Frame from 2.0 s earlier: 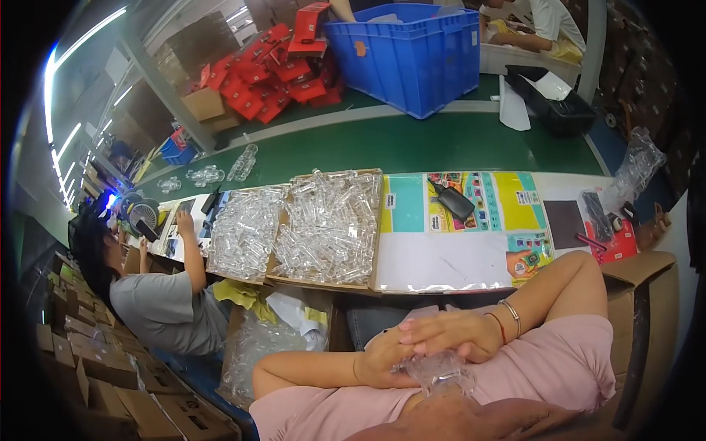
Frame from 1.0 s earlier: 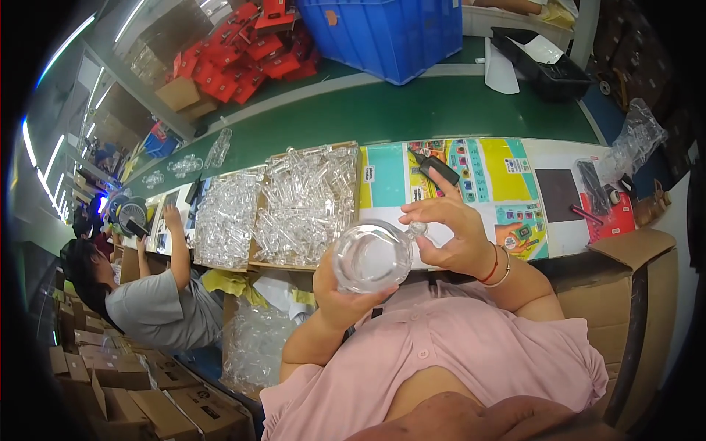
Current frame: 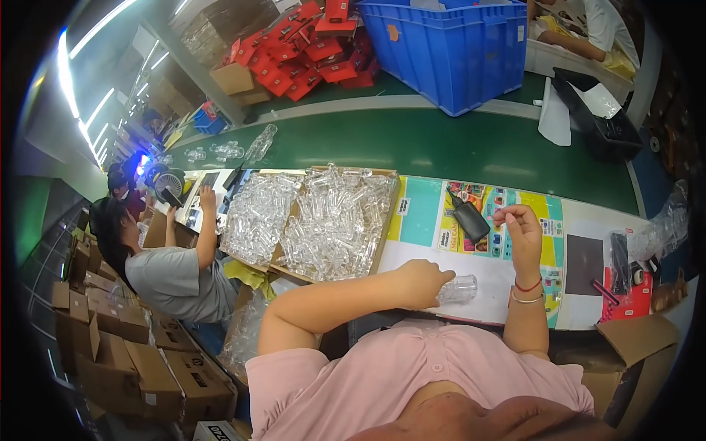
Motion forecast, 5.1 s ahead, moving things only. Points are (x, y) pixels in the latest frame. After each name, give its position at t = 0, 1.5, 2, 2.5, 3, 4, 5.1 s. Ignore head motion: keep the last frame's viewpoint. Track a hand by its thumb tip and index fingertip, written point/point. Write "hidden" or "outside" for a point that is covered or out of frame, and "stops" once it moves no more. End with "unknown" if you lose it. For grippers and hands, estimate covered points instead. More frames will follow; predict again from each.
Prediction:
clear glass vessel with side knobs: (452, 289) (365, 133) (331, 144) stops
black glue bottle: (470, 220) (470, 220) (470, 220) (470, 220) (470, 220) (477, 227) (511, 239)
small clear glass tube: hidden hidden hidden hidden hidden (340, 252) (400, 270)
left hand: (435, 304)/(450, 272) (355, 136)/(349, 124) (379, 249)/(490, 275) (373, 283)/(362, 280) (278, 226)/(264, 221) (337, 250)/(344, 243) (397, 252)/(404, 243)
right hand: (510, 214)/(505, 210) (481, 232)/(477, 227) (496, 217)/(492, 211) (490, 225)/(491, 212) (476, 228)/(488, 207) (471, 231)/(487, 213) (522, 245)/(527, 221)

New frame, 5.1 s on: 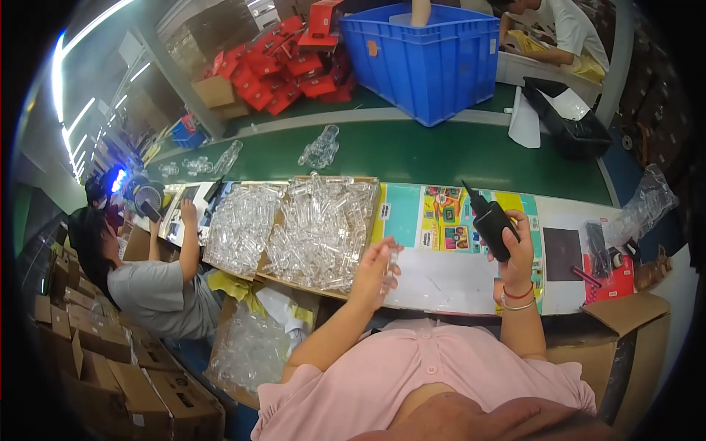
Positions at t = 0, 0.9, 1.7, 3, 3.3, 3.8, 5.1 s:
black glue bottle: (493, 227) (512, 220) (517, 237) (501, 266) (477, 316) (469, 330) (439, 374)
small clear glass tube: (388, 265) (384, 269) (271, 191) (413, 285) (414, 295) (409, 297) (396, 301)
left hand: (385, 247)/(390, 239) (375, 278)/(378, 261) (268, 185)/(272, 177) (408, 306)/(398, 282) (405, 318)/(393, 296) (402, 324)/(387, 306) (385, 315)/(384, 298)
right hand: (504, 230)/(506, 210) (527, 213)/(518, 203) (531, 225)/(522, 222) (528, 261)/(507, 242) (478, 326)/(493, 287) (462, 340)/(482, 306) (442, 372)/(445, 367)

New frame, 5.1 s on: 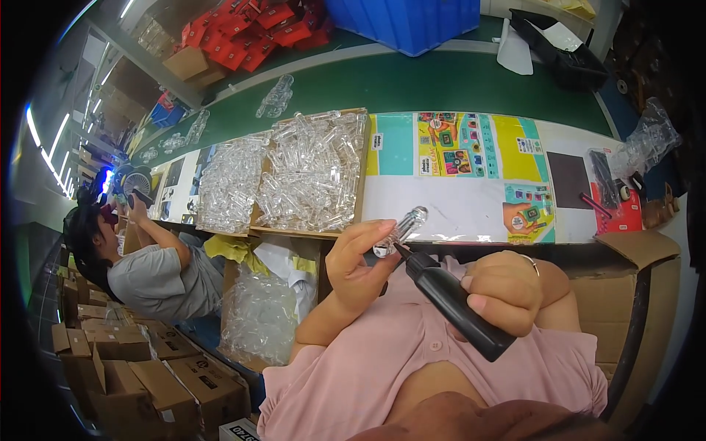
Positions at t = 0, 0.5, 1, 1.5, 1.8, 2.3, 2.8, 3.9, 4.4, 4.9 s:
black glue bottle: (461, 309) (474, 296) (451, 312) (456, 286) (485, 168) (488, 162) (473, 173) (509, 201) (500, 272) (507, 227)
small clear glass tube: (400, 232) (404, 253) (400, 239) (384, 223) (391, 199) (380, 181) (373, 169) stops
left hand: (389, 249)/(386, 228) (399, 269)/(387, 234) (390, 260)/(371, 229) (384, 241)/(376, 228) (396, 207)/(387, 178) (379, 170)/(376, 149) (323, 213)/(311, 203) (410, 225)/(402, 194) (415, 241)/(405, 211) (412, 240)/(402, 214)
right hand: (465, 306)/(469, 299) (459, 320)/(493, 283) (458, 309)/(468, 308) (457, 294)/(466, 277) (501, 156)/(492, 152) (503, 154)/(494, 153) (484, 161)/(476, 162) (533, 200)/(510, 171) (481, 291)/(520, 250) (503, 238)/(516, 196)

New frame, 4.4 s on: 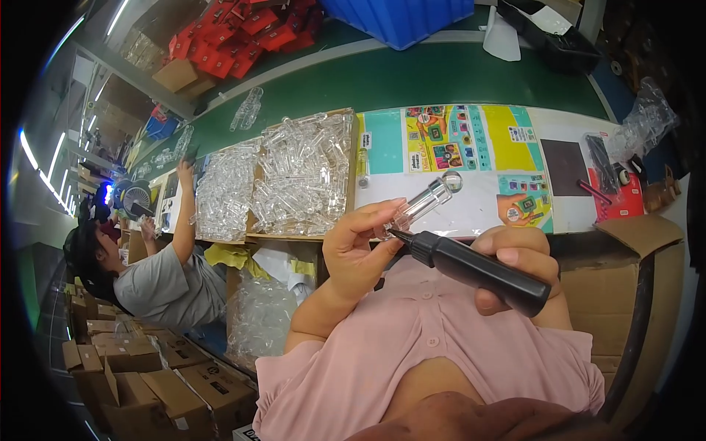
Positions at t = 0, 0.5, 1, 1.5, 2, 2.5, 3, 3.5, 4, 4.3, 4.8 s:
black glue bottle: (485, 275) (493, 228) (485, 253) (462, 290) (487, 245) (458, 282) (441, 296) (479, 239) (452, 280) (455, 252) (452, 127)
small clear glass tube: (420, 204) (417, 206) (403, 199) (403, 215) (398, 230) (405, 219) (396, 207) (407, 210) (395, 204) (382, 195) (367, 212)
left hand: (401, 242)/(389, 212) (398, 241)/(385, 217) (389, 230)/(381, 210) (388, 239)/(381, 212) (393, 251)/(374, 220) (387, 243)/(368, 216) (384, 232)/(362, 211) (391, 238)/(367, 216) (384, 230)/(364, 211) (383, 220)/(366, 204) (364, 221)/(351, 202)
right hand: (468, 293)/(505, 252) (488, 238)/(501, 193) (470, 261)/(494, 224) (456, 312)/(483, 277) (477, 267)/(497, 211) (446, 301)/(478, 273) (447, 290)/(456, 293) (476, 254)/(490, 203) (439, 299)/(466, 271) (447, 259)/(477, 225) (468, 131)/(465, 127)

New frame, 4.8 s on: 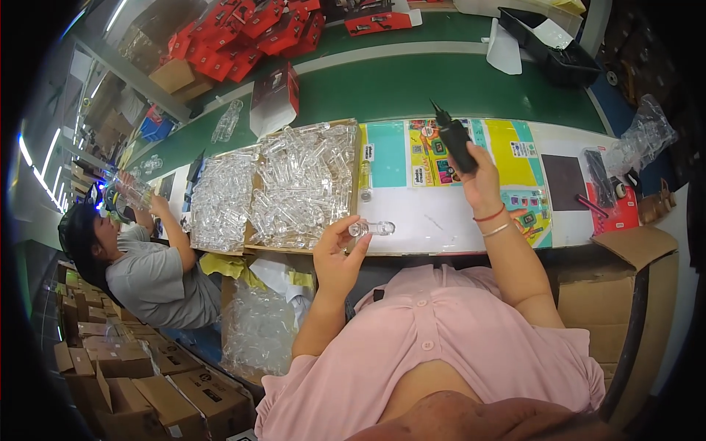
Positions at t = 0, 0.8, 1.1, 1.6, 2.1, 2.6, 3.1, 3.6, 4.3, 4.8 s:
black glue bottle: (457, 143) (419, 151) stops
small clear glass tube: (373, 228) (390, 192) stops
open red and black product box: (275, 100) (275, 100) (275, 100) (266, 98) (293, 64) (324, 25) (326, 33) stops
left hand: (368, 237)/(355, 217) (401, 177)/(397, 157) (351, 126)/(343, 116) (298, 117)/(293, 116) (298, 76)/(294, 68) (385, 67)/(372, 52) (486, 126)/(537, 228) (588, 328)/(498, 424) (597, 327)/(625, 326) (594, 344)/(627, 331)
right hand: (471, 147)/(468, 143) (435, 161)/(448, 140) (450, 219)/(457, 196) (480, 242)/(486, 230) (482, 246)/(484, 235) (480, 250)/(481, 238) (479, 243)/(483, 230) (576, 307)/(585, 294) (600, 384)/(605, 385) (593, 408)/(595, 400)

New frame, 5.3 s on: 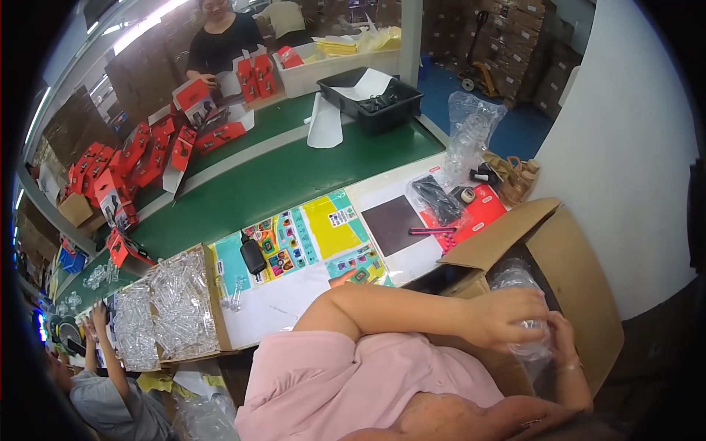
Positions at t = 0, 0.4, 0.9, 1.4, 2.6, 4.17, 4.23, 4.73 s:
clear glass vessel: (518, 303) (523, 291) (525, 271) (294, 156) (238, 124) (250, 269) (254, 270) (261, 262)
plastic-wrapped glass vessels: hidden hidden hidden (435, 226) (249, 206) (275, 189) stops
clear plastic bag: (523, 320) (528, 307) (531, 280) (349, 174) (239, 108) (390, 116) (389, 116) (396, 134)
left hand: (516, 353)/(537, 343) (500, 331)/(528, 314) (503, 311)/(507, 249) (280, 191)/(284, 149) (273, 180)/(239, 131) (247, 283)/(223, 254) (259, 281)/(234, 256) (232, 263)/(224, 250)
right hand: (550, 315)/(543, 317) (535, 279)/(524, 281) (543, 276)/(530, 273) (571, 255)/(567, 254) (212, 133)/(233, 57) (438, 55)/(428, 43) (417, 45)/(406, 33) (344, 98)/(356, 89)

